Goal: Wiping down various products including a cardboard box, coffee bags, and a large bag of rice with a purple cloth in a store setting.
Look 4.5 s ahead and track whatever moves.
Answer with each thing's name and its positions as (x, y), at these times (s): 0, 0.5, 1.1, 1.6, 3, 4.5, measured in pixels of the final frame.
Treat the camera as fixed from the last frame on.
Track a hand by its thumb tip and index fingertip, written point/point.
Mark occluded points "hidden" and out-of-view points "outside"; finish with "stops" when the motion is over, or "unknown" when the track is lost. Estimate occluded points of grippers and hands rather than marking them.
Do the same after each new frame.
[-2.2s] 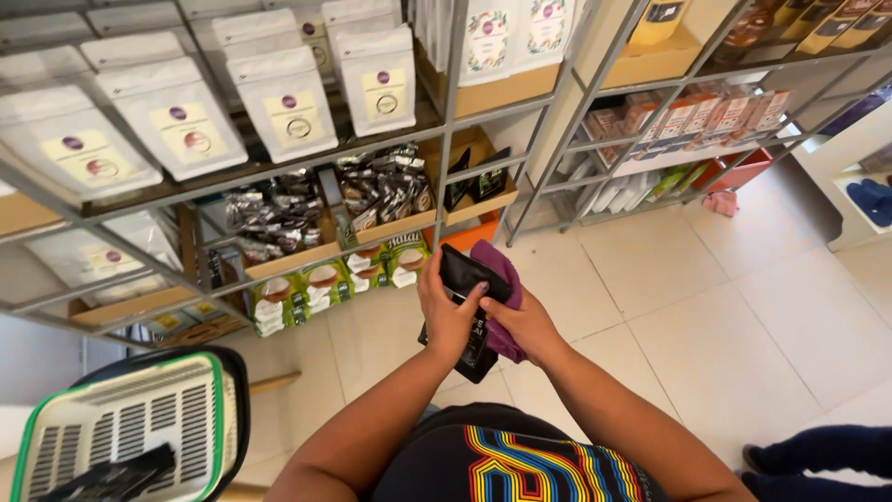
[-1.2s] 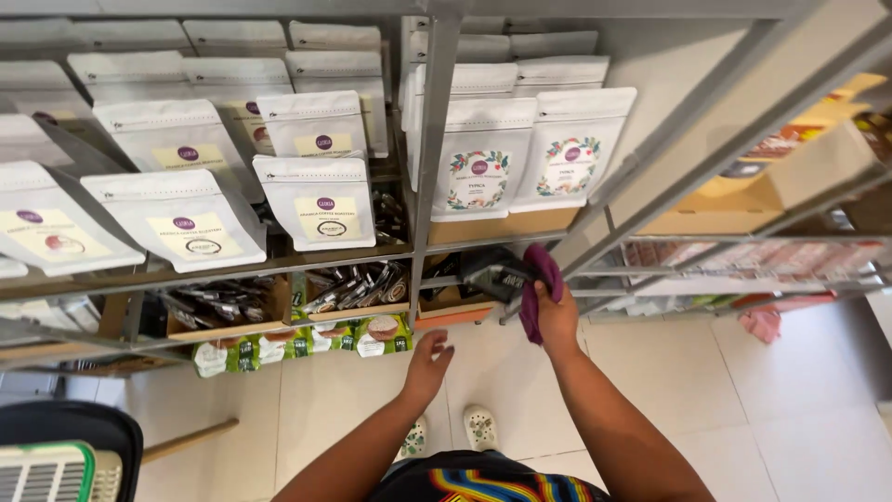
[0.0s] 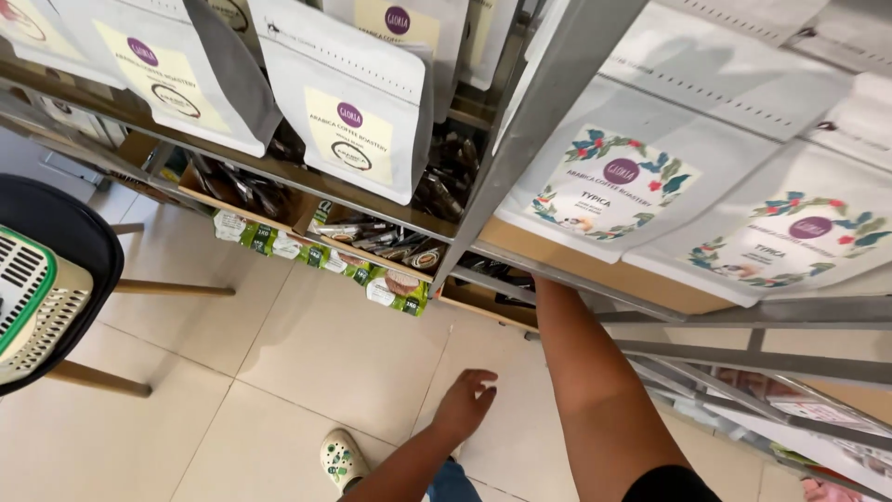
purple cloth: (537, 298) (532, 288) (321, 381) (50, 426) outside outside
left hand: (493, 393)/(494, 380) (474, 377)/(476, 362) (282, 383)/(290, 366) (63, 475)/(57, 453) outside outside
right hand: (568, 239)/(581, 228) (548, 249)/(565, 235) (346, 363)/(332, 354) (96, 367)/(57, 393) outside outside

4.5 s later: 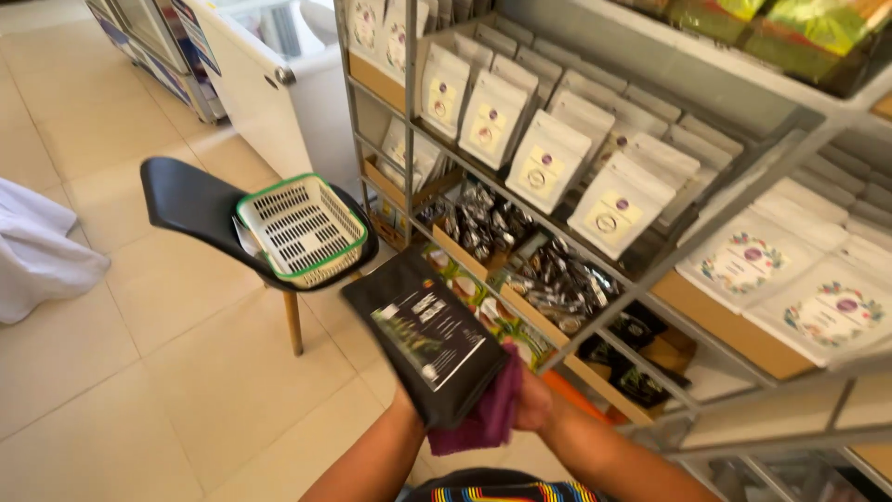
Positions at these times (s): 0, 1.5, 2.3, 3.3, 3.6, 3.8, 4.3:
purple cloth: (485, 414) (313, 404) (501, 469) (606, 460) (607, 400) (612, 381) (629, 381)
black coffee pouch: (424, 336) (331, 375) (473, 453) (658, 405) (658, 375) hidden hidden
left hand: (422, 310)/(456, 300) (328, 403)/(351, 366) (460, 420)/(465, 403) (640, 427)/(648, 423) (638, 372)/(656, 362) (641, 354)/(655, 345) (649, 348)/(660, 338)
right hand: (506, 340)/(455, 353) (291, 461)/(303, 372) (487, 443)/(491, 432) (622, 424)/(610, 409) (629, 377)/(620, 367) (633, 358)/(627, 348) (651, 368)/(649, 362)

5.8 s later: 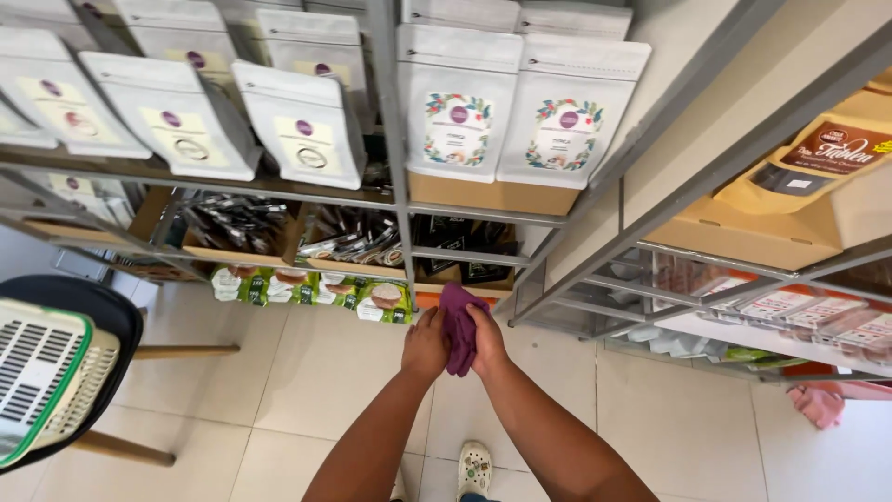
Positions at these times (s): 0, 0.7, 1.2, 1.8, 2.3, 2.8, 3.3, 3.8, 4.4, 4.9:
purple cloth: (460, 328) (233, 390) (199, 396) (234, 386) (296, 374) (358, 365) (390, 352) (403, 318) (375, 419) (279, 358)
green Adlai rice bag: (383, 301) (383, 301) (383, 301) (383, 301) (383, 301) (383, 301) (383, 301) (409, 289) (362, 375) (189, 337)
green Adlai rice bag: (337, 291) (337, 291) (337, 291) (337, 291) (337, 291) (337, 291) (337, 291) (360, 285) (289, 381) (73, 376)
left hand: (445, 336)/(441, 307) (208, 379)/(211, 373) (175, 380)/(182, 380) (212, 380)/(214, 381) (279, 364)/(280, 365) (332, 334)/(333, 336) (358, 295)/(361, 307) (382, 281)/(382, 280) (309, 381)/(313, 379) (143, 376)/(155, 372)
right hand: (469, 304)/(459, 302) (234, 363)/(239, 355) (199, 381)/(202, 373) (244, 371)/(250, 365) (308, 371)/(307, 356) (372, 353)/(376, 349) (406, 339)/(414, 338) (422, 306)/(422, 305) (378, 379)/(387, 384) (259, 326)/(277, 325)

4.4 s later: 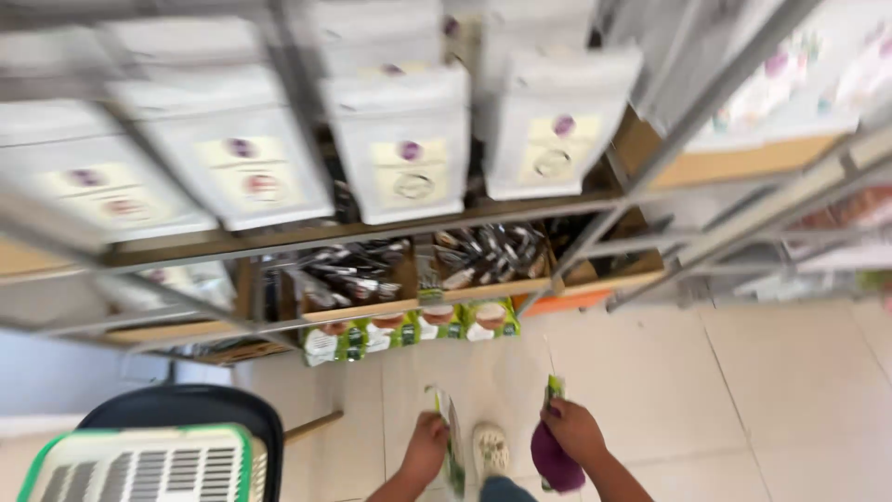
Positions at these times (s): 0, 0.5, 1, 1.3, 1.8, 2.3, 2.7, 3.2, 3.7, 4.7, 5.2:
purple cloth: (555, 459) (470, 417) (236, 445) (85, 455) (38, 426) outside outside outside outside outside outside
green Adlai rice bag: (553, 411) (421, 387) (193, 449) (26, 492) (19, 482) outside outside outside outside outside outside
green Adlai rice bag: (449, 439) (306, 489) outside outside outside outside outside outside outside outside hidden
left hand: (443, 431)/(445, 427) (312, 488)/(321, 478) outside outside outside outside outside outside outside outside outside
right hand: (541, 410)/(550, 412) (432, 383)/(450, 376) (168, 436)/(184, 412) (45, 464)/(54, 445) outside outside outside outside outside outside outside

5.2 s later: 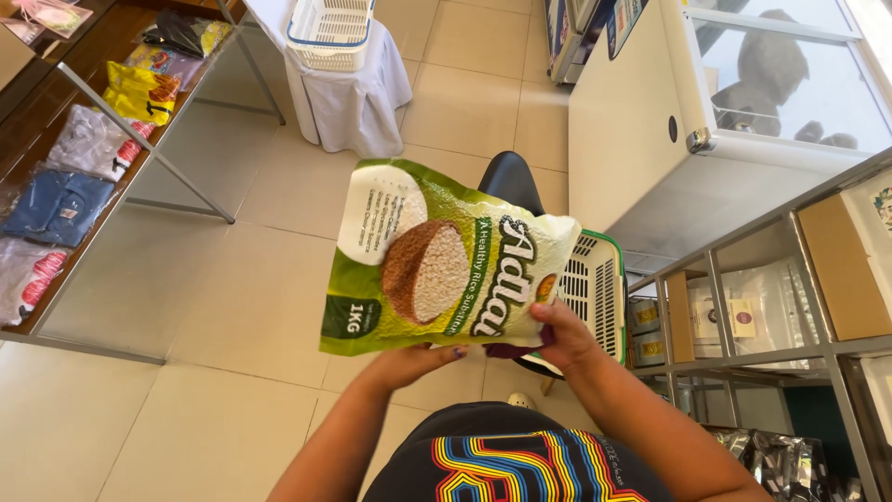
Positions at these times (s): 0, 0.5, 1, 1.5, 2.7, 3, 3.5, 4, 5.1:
purple cloth: (516, 346) (494, 365) (474, 384) hidden hidden hidden hidden hidden (572, 266)
green Adlai rice bag: (446, 262) (475, 294) (461, 250) (481, 252) (506, 294) (494, 300) (477, 302) (467, 300) (463, 310)
left hand: (459, 352)/(460, 311) (410, 330)/(416, 299) (416, 290)/(440, 254) (491, 339)/(480, 304) (474, 323)/(475, 292) (464, 321)/(463, 291) (445, 316)/(448, 291) (433, 311)/(435, 287) (411, 314)/(429, 297)
right hand: (535, 307)/(501, 285) (567, 301)/(546, 273) (495, 339)/(473, 318) (569, 268)/(530, 262) (564, 316)/(540, 294) (550, 311)/(527, 298) (532, 295)/(507, 287) (523, 295)/(509, 272) (584, 283)/(592, 241)

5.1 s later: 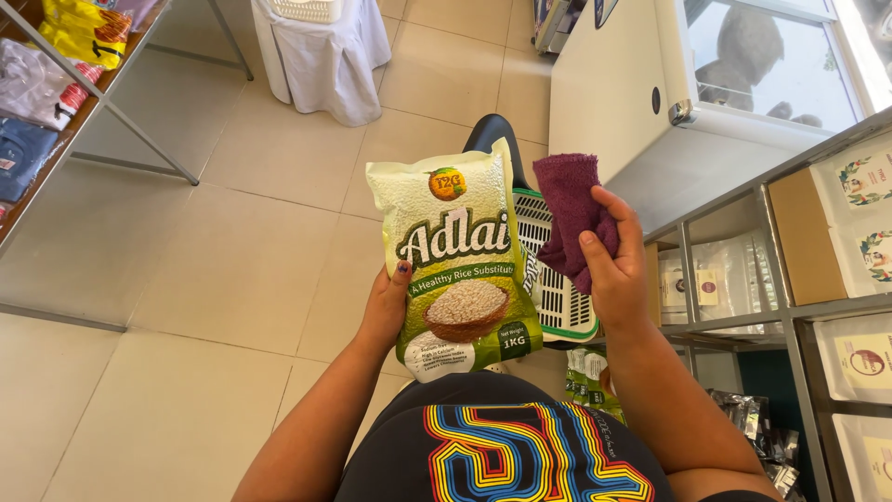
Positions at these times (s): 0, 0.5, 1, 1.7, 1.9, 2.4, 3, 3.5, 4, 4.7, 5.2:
purple cloth: (573, 216) (575, 228) (544, 271) hidden hidden hidden hidden hidden hidden (483, 368) hidden
green Adlai rice bag: (454, 262) (451, 264) (442, 255) (443, 257) (437, 256) (448, 278) (426, 298) (408, 310) (382, 319) (379, 341) (361, 326)
left hand: (402, 262)/(420, 249) (399, 257)/(420, 247) (384, 250)/(414, 242) (382, 257)/(411, 247) (378, 261)/(404, 242) (411, 289)/(413, 267) (397, 300)/(396, 282) (367, 299)/(377, 292) (331, 317)/(343, 306) (316, 342)/(342, 331) (313, 344)/(320, 324)
right hand: (583, 234)/(595, 192) (607, 225)/(630, 174) (556, 248)/(539, 234) (503, 300)/(493, 290) (501, 303)/(494, 289) (484, 320)/(472, 291) (453, 318)/(449, 307) (439, 299)/(428, 307) (411, 296)/(402, 307) (400, 311)/(392, 330) (405, 323)/(400, 316)

